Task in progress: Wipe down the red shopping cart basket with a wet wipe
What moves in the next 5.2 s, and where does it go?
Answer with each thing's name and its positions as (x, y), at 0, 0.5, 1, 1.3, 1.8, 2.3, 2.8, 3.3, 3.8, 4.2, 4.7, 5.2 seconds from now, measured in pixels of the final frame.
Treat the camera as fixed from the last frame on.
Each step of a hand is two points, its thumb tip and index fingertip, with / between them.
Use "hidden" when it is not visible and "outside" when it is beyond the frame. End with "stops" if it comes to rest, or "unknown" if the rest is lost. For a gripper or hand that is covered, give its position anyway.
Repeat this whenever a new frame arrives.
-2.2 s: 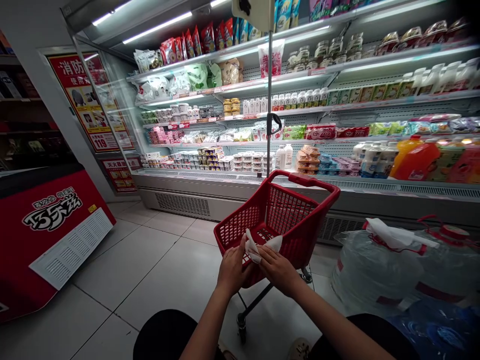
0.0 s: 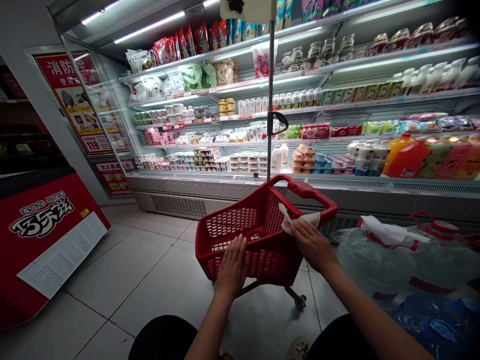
small red shopping cart: (261, 234) (259, 234) (256, 236) (257, 236) (258, 237) (258, 236) (260, 235) (264, 232) (267, 232) (272, 229) stops
white wet wipe: (298, 220) (286, 225) (314, 210) (292, 224) (308, 216) (299, 218) (281, 228) (264, 237) (288, 229) (287, 224) (257, 246) (295, 220)
left hand: (239, 263)/(246, 240) (253, 259)/(259, 235) (257, 263)/(264, 236) (263, 265)/(268, 236) (260, 264)/(269, 236) (258, 261)/(268, 236) (256, 260)/(263, 236) (242, 261)/(253, 240) (251, 265)/(260, 241) (233, 267)/(240, 249) (242, 277)/(243, 251) (242, 272)/(252, 259)
right hand: (298, 236)/(285, 223) (285, 244)/(273, 230) (316, 228)/(306, 213) (292, 244)/(280, 227) (309, 233)/(297, 217) (304, 237)/(289, 222) (285, 245)/(271, 232) (266, 252)/(252, 238) (288, 247)/(277, 229) (291, 240)/(278, 226) (260, 266)/(247, 252) (294, 238)/(286, 224)

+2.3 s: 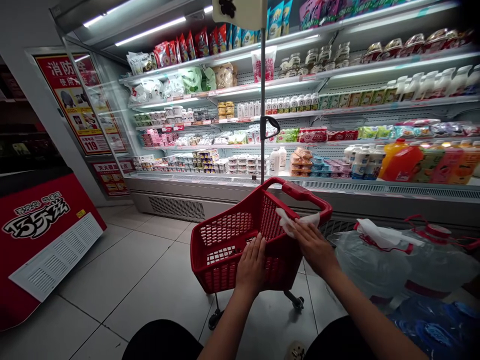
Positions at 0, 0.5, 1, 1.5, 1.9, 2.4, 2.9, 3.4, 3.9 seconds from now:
small red shopping cart: (255, 239) (257, 238) (261, 235) (264, 235) (270, 232) (267, 230) (268, 231) (267, 228) (264, 229)
white wet wipe: (296, 221) (279, 231) (261, 240) (285, 232) (284, 227) (255, 248) (292, 223) (266, 257) (277, 245)
left hand: (255, 264)/(265, 239) (253, 262)/(261, 238) (239, 264)/(250, 242) (248, 268)/(258, 244) (230, 270)/(237, 251) (239, 280)/(240, 253) (239, 275)/(249, 261) (252, 283)/(254, 261) (249, 269)/(249, 246)
right hand: (301, 240)/(286, 225) (282, 248)/(268, 235) (263, 255)/(250, 241) (285, 250)/(274, 232) (288, 243)/(275, 229) (257, 269)/(244, 255) (292, 241)/(283, 227) (269, 279)/(257, 265) (282, 262)/(270, 248)

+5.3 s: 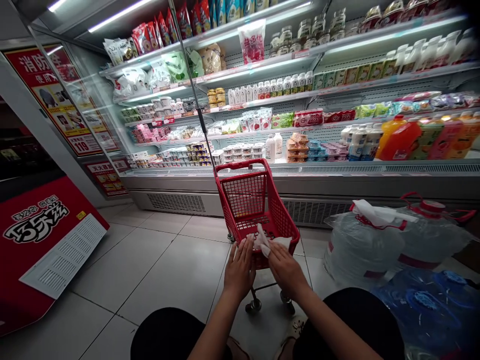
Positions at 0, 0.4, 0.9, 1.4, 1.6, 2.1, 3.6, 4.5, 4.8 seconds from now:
white wet wipe: (269, 243) (288, 233) (288, 236) (291, 235) (303, 236) (276, 226) (312, 239) (284, 227) (251, 224)
left hand: (252, 263)/(256, 240) (270, 271)/(270, 244) (246, 246)/(258, 226) (269, 247)/(274, 226) (248, 241)/(256, 219) (258, 244)/(266, 221) (254, 244)/(257, 221) (231, 234)/(238, 215) (231, 237)/(236, 214)
right hand: (273, 260)/(261, 245) (282, 251)/(275, 239) (290, 254)/(282, 240) (283, 252)/(276, 236) (301, 256)/(293, 239) (273, 241)/(267, 225) (309, 258)/(304, 239) (273, 237)/(273, 222) (242, 237)/(240, 221)

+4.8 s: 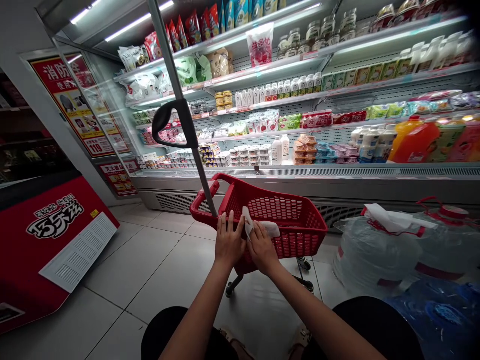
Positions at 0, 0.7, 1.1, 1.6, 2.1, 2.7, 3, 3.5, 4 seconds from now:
white wet wipe: (259, 226) (264, 224) (241, 221) (239, 219) (284, 227) (275, 226) (288, 227) (309, 230) (280, 228)
left hand: (240, 239)/(244, 216) (227, 239)/(232, 214) (219, 232)/(225, 216) (226, 233)/(229, 213) (223, 234)/(233, 214) (216, 235)/(227, 215) (233, 237)/(240, 214) (242, 241)/(250, 221) (245, 239)/(248, 217)
right hand: (250, 239)/(248, 223) (255, 236)/(251, 221) (237, 235)/(228, 221) (231, 233)/(223, 219) (275, 239)/(272, 222) (270, 240)/(262, 224) (278, 241)/(272, 224) (301, 241)/(295, 230) (272, 240)/(267, 226)

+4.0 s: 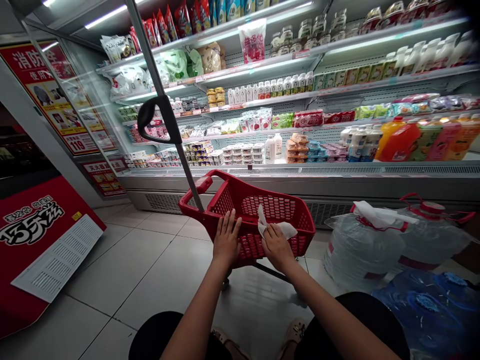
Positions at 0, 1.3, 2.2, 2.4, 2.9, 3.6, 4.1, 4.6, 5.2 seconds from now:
small red shopping cart: (251, 220) (242, 221) (243, 222) (244, 220) (243, 224) (241, 224) (242, 223) (246, 222) (250, 223)
white wet wipe: (273, 227) (281, 242) (280, 248) (268, 255) (264, 232) (261, 226) (241, 239) (264, 217) (287, 206)
left hand: (237, 240)/(241, 217) (235, 237)/(224, 222) (233, 261)/(235, 241) (238, 257)/(238, 238) (250, 266)/(246, 244) (244, 265)/(243, 243) (237, 262)/(226, 240) (227, 258)/(225, 239) (234, 258)/(233, 237)
right hand: (265, 240)/(260, 226) (281, 259)/(275, 250) (282, 266)/(270, 254) (269, 277)/(257, 262) (271, 247)/(260, 238) (266, 240)/(256, 235) (243, 259)/(233, 249) (262, 235)/(254, 225) (285, 225)/(276, 213)

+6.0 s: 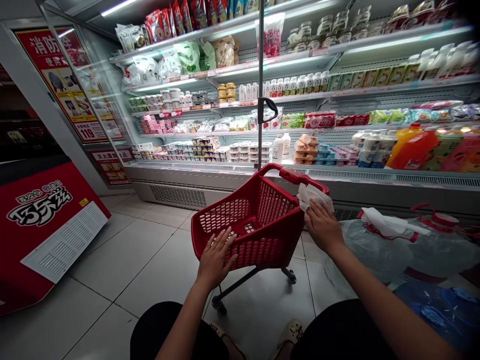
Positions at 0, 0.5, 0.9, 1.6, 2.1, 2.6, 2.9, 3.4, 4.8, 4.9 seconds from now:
white wet wipe: (313, 198) (263, 224) (319, 196) (258, 228) (257, 233) (273, 219) (256, 237) (278, 233) (288, 246) (285, 248)
left hand: (235, 253)/(237, 233) (235, 254)/(237, 234) (237, 254)/(239, 234) (243, 256)/(239, 230) (237, 259)/(239, 235) (236, 255)/(241, 239) (243, 256)/(243, 236) (240, 256)/(243, 239) (253, 275)/(259, 254) (256, 276)/(261, 251)
right hand: (305, 216)/(300, 207) (264, 241)/(254, 231) (312, 213)/(307, 200) (253, 248)/(245, 234) (258, 251)/(251, 237) (265, 234)/(261, 223) (254, 257)/(246, 243) (269, 253)/(268, 238) (288, 266)/(279, 249) (278, 268)/(270, 252)

